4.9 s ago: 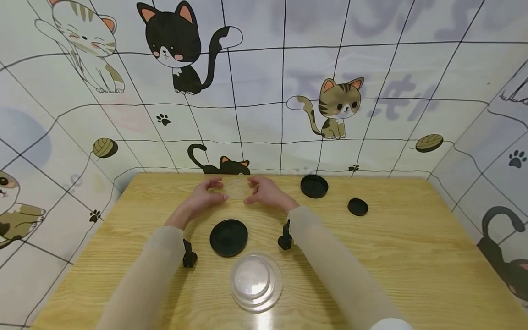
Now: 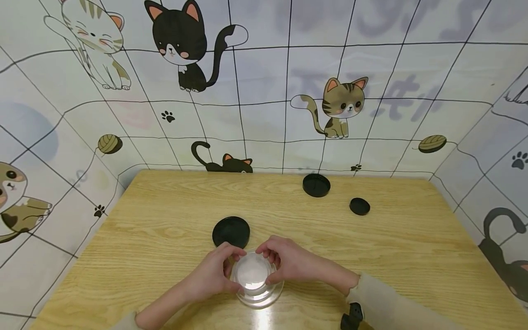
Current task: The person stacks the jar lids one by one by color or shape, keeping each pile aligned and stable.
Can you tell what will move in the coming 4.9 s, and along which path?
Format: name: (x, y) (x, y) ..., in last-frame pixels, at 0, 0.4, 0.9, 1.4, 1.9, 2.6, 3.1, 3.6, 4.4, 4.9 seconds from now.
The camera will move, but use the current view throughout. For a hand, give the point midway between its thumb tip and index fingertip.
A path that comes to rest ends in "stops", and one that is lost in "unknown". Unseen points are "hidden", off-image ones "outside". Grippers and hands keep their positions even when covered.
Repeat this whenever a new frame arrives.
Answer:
large black lid: (231, 233) (231, 233) (231, 233) (231, 233) (231, 233) (232, 233) (235, 229) (255, 224) (310, 247) (325, 263)
left hand: (248, 274) (245, 266) (231, 244) (219, 230) (221, 234) (224, 236) (225, 232) (246, 227) (299, 247) (316, 265)
right hand: (265, 269) (266, 262) (266, 234) (253, 224) (251, 228) (249, 230) (250, 228) (271, 222) (328, 247) (345, 264)

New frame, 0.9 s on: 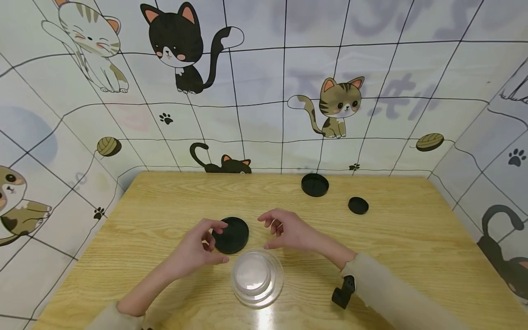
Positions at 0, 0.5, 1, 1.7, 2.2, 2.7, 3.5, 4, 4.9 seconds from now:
large black lid: (230, 235) (230, 235) (230, 235) (231, 234) (233, 230) (254, 224) (308, 247) (324, 262) (326, 275)
left hand: (230, 244) (218, 231) (220, 235) (223, 236) (224, 233) (245, 227) (297, 247) (314, 264) (319, 277)
right hand: (265, 234) (252, 225) (250, 228) (248, 231) (249, 228) (270, 223) (326, 246) (343, 263) (345, 275)

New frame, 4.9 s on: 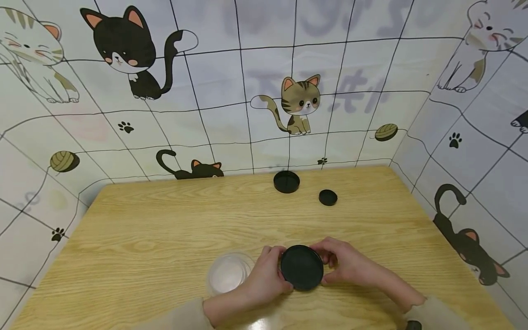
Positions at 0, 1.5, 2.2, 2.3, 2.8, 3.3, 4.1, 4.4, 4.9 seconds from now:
medium black lid: (286, 182) (286, 182) (286, 182) (286, 182) (286, 183) (285, 185) (288, 182) (294, 185) (303, 209)
left hand: (293, 271) (282, 170) (277, 173) (278, 176) (280, 182) (281, 186) (284, 184) (288, 186) (296, 211)
right hand: (318, 266) (304, 178) (299, 179) (299, 179) (297, 182) (295, 186) (299, 183) (306, 186) (318, 212)

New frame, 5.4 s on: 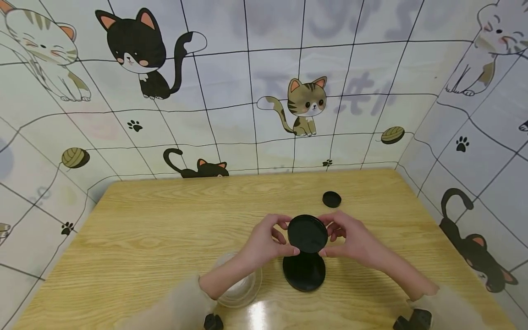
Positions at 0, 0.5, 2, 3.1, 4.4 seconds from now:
medium black lid: (308, 234) (306, 254) (303, 268) stops
left hand: (299, 236) (299, 255) (295, 272) (304, 231) (319, 188)
right hand: (321, 238) (320, 256) (315, 269) (320, 244) (351, 191)

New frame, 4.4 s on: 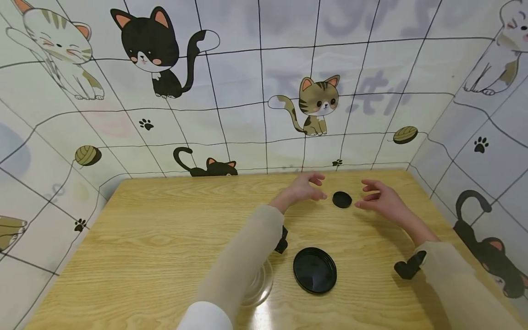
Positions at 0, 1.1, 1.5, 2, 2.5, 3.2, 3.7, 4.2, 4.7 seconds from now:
small black lid: (342, 199) (341, 198) (341, 201) (341, 201) (342, 202) (330, 227) (316, 253) (311, 268) (309, 271)
left hand: (330, 188) (341, 198) (341, 200) (342, 202) (342, 203) (327, 228) (313, 254) (309, 270) (308, 275)
right hand: (362, 192) (350, 199) (349, 202) (349, 204) (351, 205) (336, 229) (323, 253) (318, 268) (317, 271)

